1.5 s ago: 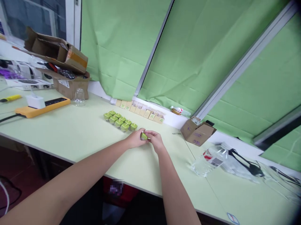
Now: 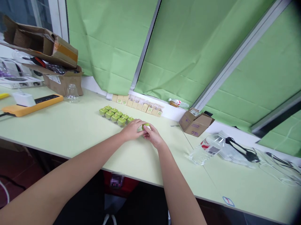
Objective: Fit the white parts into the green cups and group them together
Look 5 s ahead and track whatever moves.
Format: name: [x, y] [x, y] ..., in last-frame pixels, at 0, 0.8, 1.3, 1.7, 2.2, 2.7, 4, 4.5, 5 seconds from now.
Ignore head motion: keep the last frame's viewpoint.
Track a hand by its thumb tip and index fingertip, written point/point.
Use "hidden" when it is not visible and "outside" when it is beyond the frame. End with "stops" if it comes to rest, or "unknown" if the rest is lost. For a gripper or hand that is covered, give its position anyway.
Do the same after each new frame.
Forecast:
small green cup: [146, 126] [145, 127] [145, 128] [145, 127] [143, 128] [142, 128] [140, 131] stops
small white part: hidden hidden hidden hidden [146, 130] [153, 127] [148, 131] stops
left hand: [145, 131]/[148, 124] [144, 131]/[148, 126] [142, 132]/[148, 126] [142, 132]/[147, 123] [146, 135]/[147, 127] [145, 134]/[144, 126] [144, 131]/[143, 130] stops
right hand: [144, 126]/[143, 126] [144, 125]/[143, 127] [141, 128]/[142, 128] [142, 129]/[142, 129] [146, 130]/[143, 129] [150, 128]/[152, 125] [145, 132]/[147, 131] stops

